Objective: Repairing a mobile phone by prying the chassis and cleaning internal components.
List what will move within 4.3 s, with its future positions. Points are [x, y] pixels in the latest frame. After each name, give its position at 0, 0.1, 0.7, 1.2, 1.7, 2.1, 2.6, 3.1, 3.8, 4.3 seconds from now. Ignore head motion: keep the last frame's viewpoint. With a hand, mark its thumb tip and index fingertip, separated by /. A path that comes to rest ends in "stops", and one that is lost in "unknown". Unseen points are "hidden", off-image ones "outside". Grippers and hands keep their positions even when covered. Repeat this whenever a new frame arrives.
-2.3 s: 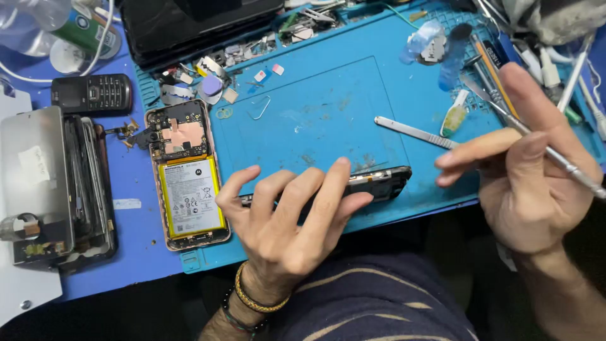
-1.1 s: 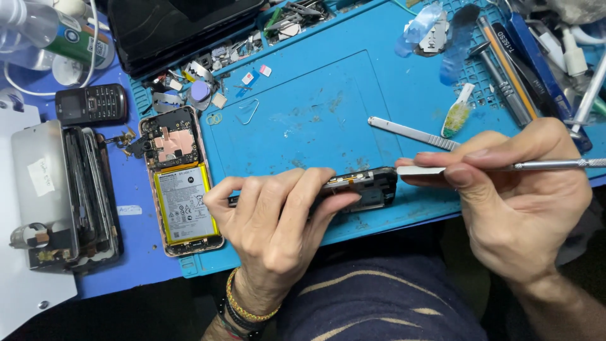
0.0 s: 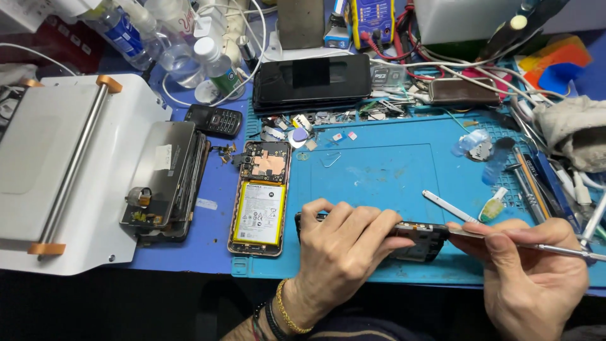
black smartphone chassis: [373, 236] [372, 237] [374, 233] [384, 227] [385, 227] [384, 228] [383, 228] [383, 230] [374, 236] [368, 238]
double-ended metal pry tool: [544, 247] [544, 248] [544, 250] [561, 254] [555, 255] [554, 257] [553, 258] [550, 255] [545, 261] [535, 257]
right hand: [495, 234]/[514, 239] [494, 232]/[513, 239] [496, 234]/[515, 244] [502, 235]/[529, 235] [499, 235]/[529, 234] [497, 235]/[525, 242] [496, 236]/[524, 243] [493, 232]/[525, 234] [486, 235]/[512, 242] [474, 228]/[498, 233]

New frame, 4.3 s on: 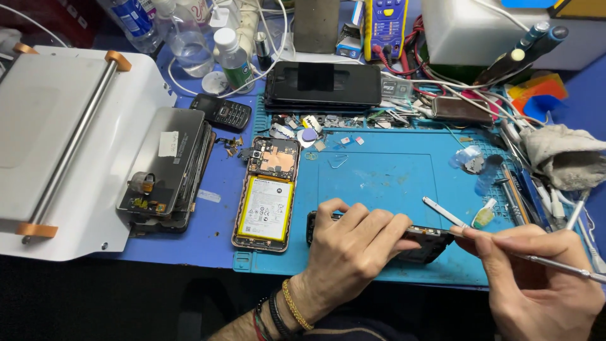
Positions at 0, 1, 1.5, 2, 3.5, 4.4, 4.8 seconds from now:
black smartphone chassis: [381, 237] [383, 235] [386, 234] [387, 228] [391, 228] stops
double-ended metal pry tool: [540, 260] [541, 266] [545, 264] [567, 275] [561, 279] [563, 274] [550, 267]
left hand: [415, 245]/[403, 222] [418, 242]/[406, 222] [422, 241]/[409, 220] [421, 240]/[409, 215] stops
right hand: [482, 233]/[505, 237] [484, 235]/[511, 243] [483, 230]/[513, 236] [506, 241]/[536, 242] [506, 249]/[516, 255] [501, 250]/[514, 252] [492, 245]/[521, 245]

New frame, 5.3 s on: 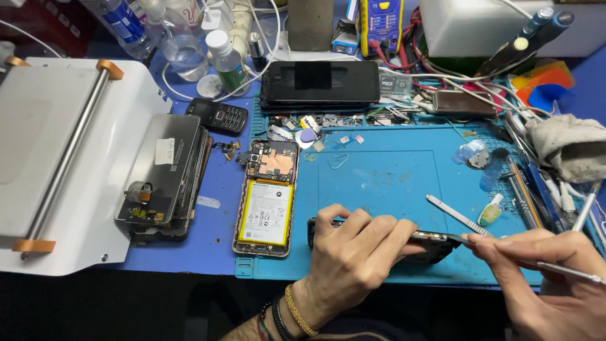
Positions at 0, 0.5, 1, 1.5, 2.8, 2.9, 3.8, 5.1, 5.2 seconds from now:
black smartphone chassis: [384, 241] [384, 234] [384, 231] [383, 230] [380, 235] [380, 235] [380, 233] [373, 226] [374, 226]
double-ended metal pry tool: [544, 265] [550, 266] [536, 259] [539, 266] [519, 261] [517, 257] [536, 262] [485, 252] [504, 243]
left hand: [419, 245]/[407, 224] [420, 238]/[408, 217] [417, 235]/[410, 215] [415, 235]/[409, 213] [418, 239]/[405, 219] [418, 239]/[404, 217] [387, 242]/[367, 209] [386, 239]/[371, 206] [387, 240]/[370, 204]
right hand: [486, 243]/[513, 242] [481, 236]/[511, 237] [474, 234]/[498, 231] [473, 229]/[484, 237] [450, 239]/[465, 234] [443, 236]/[458, 231] [460, 232]/[477, 230] [420, 221]/[426, 220] [445, 222]/[451, 221]

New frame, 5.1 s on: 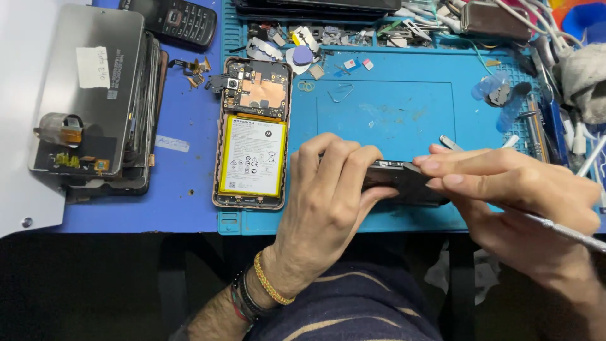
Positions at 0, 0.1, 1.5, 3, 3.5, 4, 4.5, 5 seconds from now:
black smartphone chassis: [376, 179] [377, 179] [375, 182] [378, 178] [377, 182] [373, 175] [365, 171] [356, 175]
double-ended metal pry tool: [530, 217] [549, 204] [523, 205] [493, 201] [452, 205] [490, 199] [473, 186] [428, 196]
left hand: [388, 194]/[379, 153] [389, 195]/[378, 152] [328, 186]/[320, 158] [332, 175]/[327, 158] [330, 175]/[328, 158] [328, 171]/[320, 152] [325, 169]/[316, 148] [316, 169]/[313, 147]
right hand: [439, 175]/[456, 174] [467, 176]/[483, 175] [445, 177]/[468, 170] [389, 169]/[395, 166] [369, 180]/[366, 168] [411, 173]/[414, 163] [388, 153]/[398, 158] [341, 172]/[349, 159]

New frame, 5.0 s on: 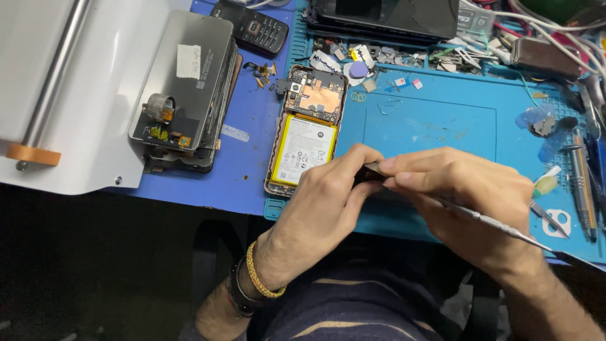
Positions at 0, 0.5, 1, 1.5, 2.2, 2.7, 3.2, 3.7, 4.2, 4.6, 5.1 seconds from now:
black smartphone chassis: [412, 192] [455, 190] [501, 198] [512, 199] [497, 204] [512, 205] [537, 207] [541, 197] [534, 206] [521, 206] [505, 205]
double-ended metal pry tool: [483, 220] [591, 237] outside outside outside outside outside outside outside outside outside
left hand: [374, 182]/[376, 162] [428, 179]/[439, 131] [468, 186]/[501, 150] [474, 185]/[506, 159] [466, 189]/[500, 153] [467, 189]/[510, 156] [470, 198]/outside [545, 201]/[577, 177] [547, 212]/[568, 186] [538, 209]/[549, 184] [515, 210]/[528, 182]
right hand: [398, 187]/[410, 177] [502, 191]/[549, 193] [546, 182]/[597, 185] [569, 179]/outside [525, 185]/[574, 189] [557, 194]/outside [586, 190]/outside outside outside outside outside

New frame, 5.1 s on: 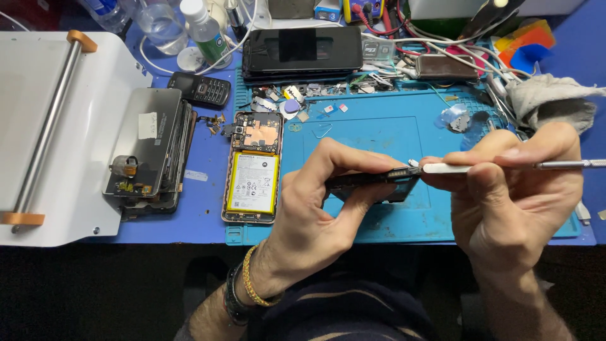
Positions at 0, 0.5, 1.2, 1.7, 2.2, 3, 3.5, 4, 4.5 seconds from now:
black smartphone chassis: [373, 185] [373, 186] [365, 188] [366, 189] [358, 184] [358, 187] [360, 186] [373, 186] [398, 177]
double-ended metal pry tool: [540, 166] [545, 173] [531, 172] [532, 177] [538, 153] [532, 166] [530, 161] [537, 165] [550, 166]
left hand: [385, 188]/[378, 164] [386, 190]/[379, 167] [377, 187]/[372, 166] [379, 193]/[376, 168] [365, 185]/[357, 161] [368, 189]/[364, 167] [374, 186]/[369, 166] [382, 189]/[381, 166] [409, 179]/[408, 158]
right hand: [486, 165]/[507, 170] [482, 174]/[511, 178] [458, 169]/[491, 177] [466, 173]/[503, 168] [475, 152]/[506, 151] [464, 162]/[499, 161] [467, 157]/[499, 155] [478, 159]/[490, 167] [513, 163]/[531, 172]

